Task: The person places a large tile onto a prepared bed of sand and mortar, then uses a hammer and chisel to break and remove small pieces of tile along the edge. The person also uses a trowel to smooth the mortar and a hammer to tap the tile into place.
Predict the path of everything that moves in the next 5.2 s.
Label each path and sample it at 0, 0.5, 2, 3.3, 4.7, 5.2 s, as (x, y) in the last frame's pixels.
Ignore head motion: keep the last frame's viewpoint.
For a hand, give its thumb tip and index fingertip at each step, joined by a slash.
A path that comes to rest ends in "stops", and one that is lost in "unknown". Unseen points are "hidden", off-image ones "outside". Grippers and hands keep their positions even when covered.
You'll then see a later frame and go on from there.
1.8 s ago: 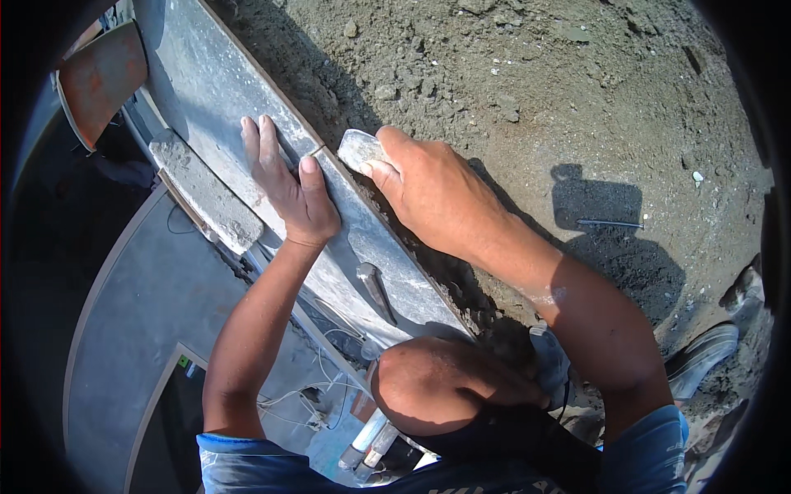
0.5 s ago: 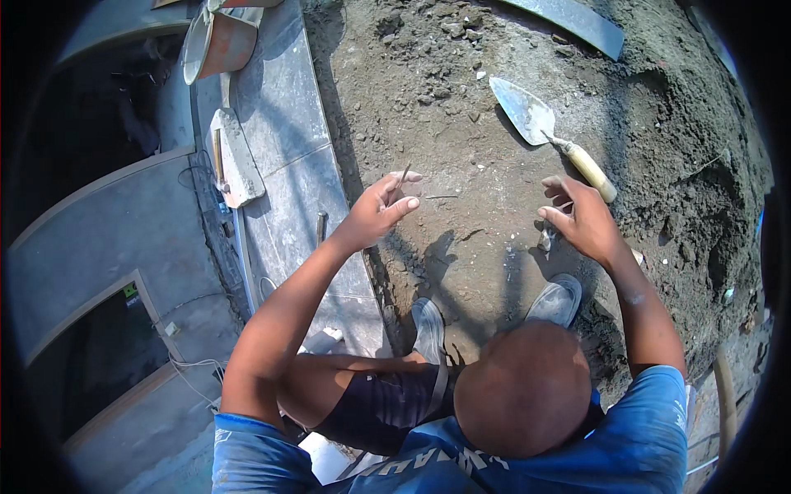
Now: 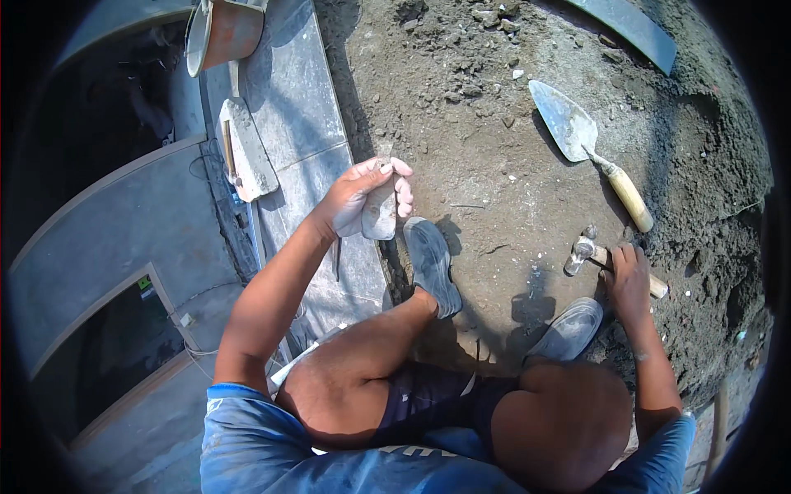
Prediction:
small broken tile piece: (379, 203) (412, 201) (388, 162) stops
ball-peen hammer with wooden handle: (608, 262) (604, 275) (445, 183) (449, 198) (453, 194) (456, 193)
left hand: (384, 167)/(405, 169) (416, 205)/(406, 198) (399, 168)/(395, 171) stops
right hand: (607, 278)/(613, 254) (603, 293)/(613, 266) (429, 164)/(443, 164) (440, 178)/(451, 176) stops

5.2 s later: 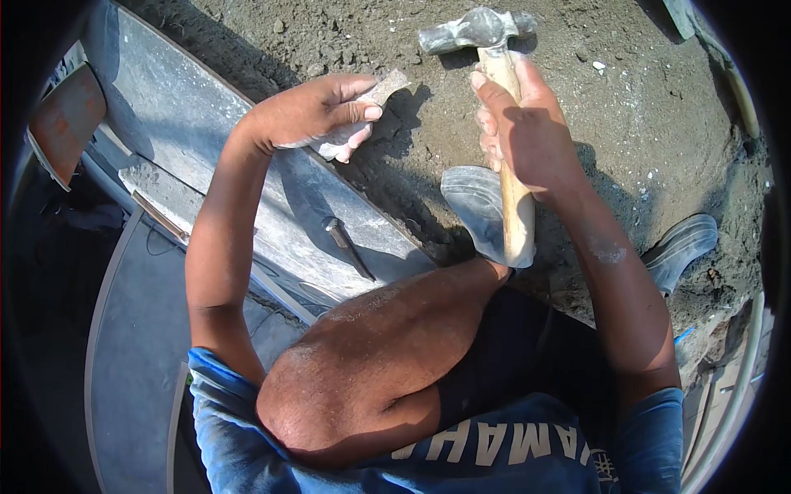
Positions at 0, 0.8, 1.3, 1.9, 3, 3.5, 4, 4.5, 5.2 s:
small broken tile piece: (361, 112) (357, 111) (331, 88) (331, 83) (336, 87) (333, 90) (331, 91) (314, 78) (313, 88)
ball-peen hammer with wooden handle: (504, 111) (532, 104) (520, 91) (494, 76) (490, 86) (506, 81) (478, 107) (499, 75) (486, 63)
left hand: (381, 113)/(375, 123) (374, 109)/(368, 118) (352, 84)/(350, 93) (352, 77)/(348, 90) (356, 85)/(350, 97) (354, 89)/(345, 99) (348, 88)/(341, 102) (335, 68)/(333, 78) (330, 87)/(331, 94)
right hand: (472, 90)/(480, 76) (504, 66)/(500, 63) (480, 54)/(487, 48) (448, 30)/(460, 30) (451, 60)/(462, 56) (469, 46)/(473, 43) (440, 81)/(449, 70) (451, 34)/(461, 32) (430, 45)/(446, 32)

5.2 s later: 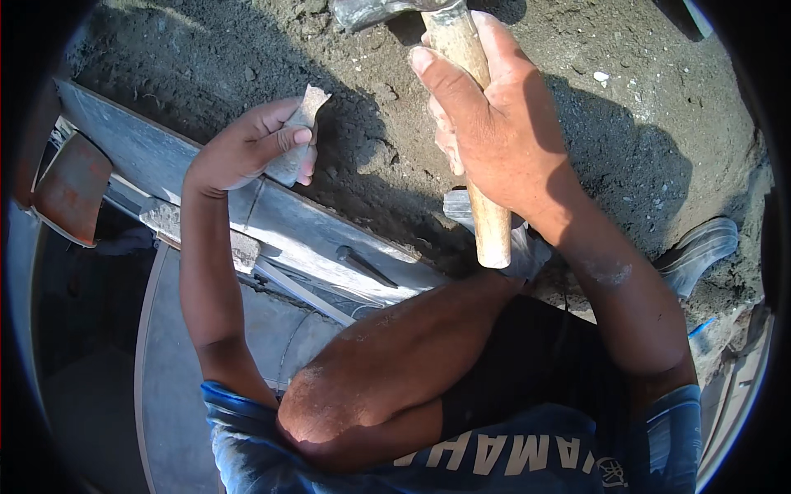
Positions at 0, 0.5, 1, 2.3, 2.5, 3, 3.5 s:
small broken tile piece: (297, 136) (288, 128) (303, 140) (323, 148) (321, 148) (339, 151) (349, 154)
ball-peen hammer with wooden handle: (470, 89) (466, 70) (431, 91) (432, 112) (454, 92) (471, 86) (469, 98)
left hand: (312, 134)/(317, 137) (294, 123)/(298, 134) (315, 140)/(317, 152) (336, 146)/(334, 157) (336, 148)/(334, 160) (353, 147)/(356, 155) (368, 154)/(369, 162)
right hand: (400, 85)/(421, 53) (416, 58)/(436, 29) (388, 89)/(406, 59) (400, 100)/(415, 66) (411, 96)/(426, 67) (423, 74)/(436, 45) (423, 96)/(442, 57)

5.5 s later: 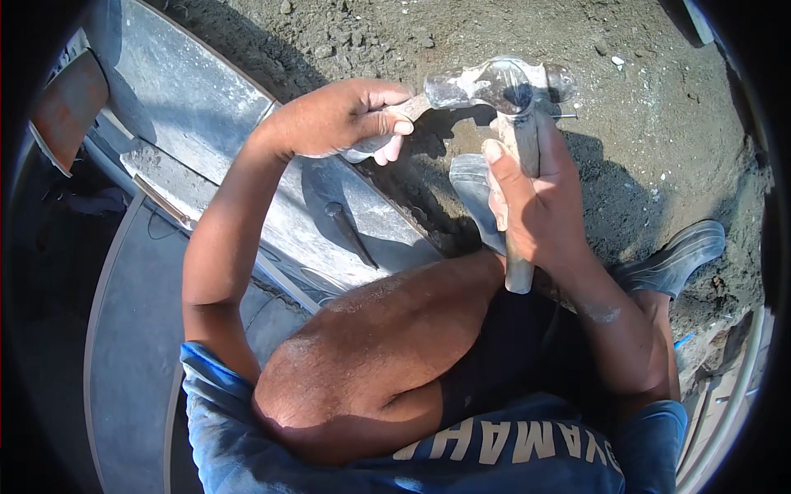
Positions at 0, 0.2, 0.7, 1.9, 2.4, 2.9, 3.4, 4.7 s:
small broken tile piece: (386, 127) (389, 123) (389, 120) (381, 123) (382, 119) (378, 121) (377, 126) (352, 92)
ball-peen hammer with wooden handle: (519, 157) (527, 151) (540, 139) (531, 127) (507, 141) (557, 109) (520, 140) (575, 100)
left hand: (413, 128)/(403, 139) (411, 131)/(401, 140) (408, 126)/(404, 132) (401, 123)/(398, 130) (397, 124)/(388, 136) (392, 129)/(387, 139) (387, 132)/(387, 139) (367, 95)/(362, 104)
right hand: (490, 141)/(497, 126) (506, 126)/(513, 117) (511, 122)/(517, 101) (507, 101)/(520, 81) (488, 123)/(499, 102) (510, 103)/(517, 91) (503, 124)/(512, 105) (544, 81)/(553, 69)

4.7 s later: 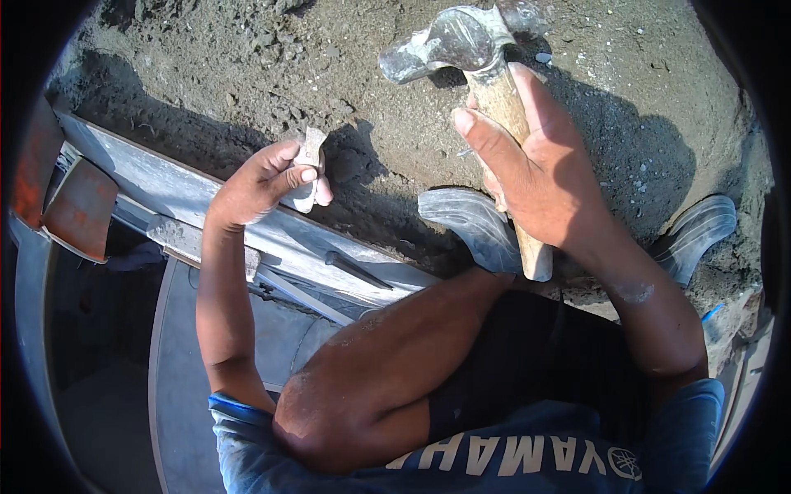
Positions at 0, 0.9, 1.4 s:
ball-peen hammer with wooden handle: (504, 121) (447, 118) (436, 125)
right hand: (456, 121)/(478, 89) (402, 124)/(422, 100) (391, 129)/(413, 108)

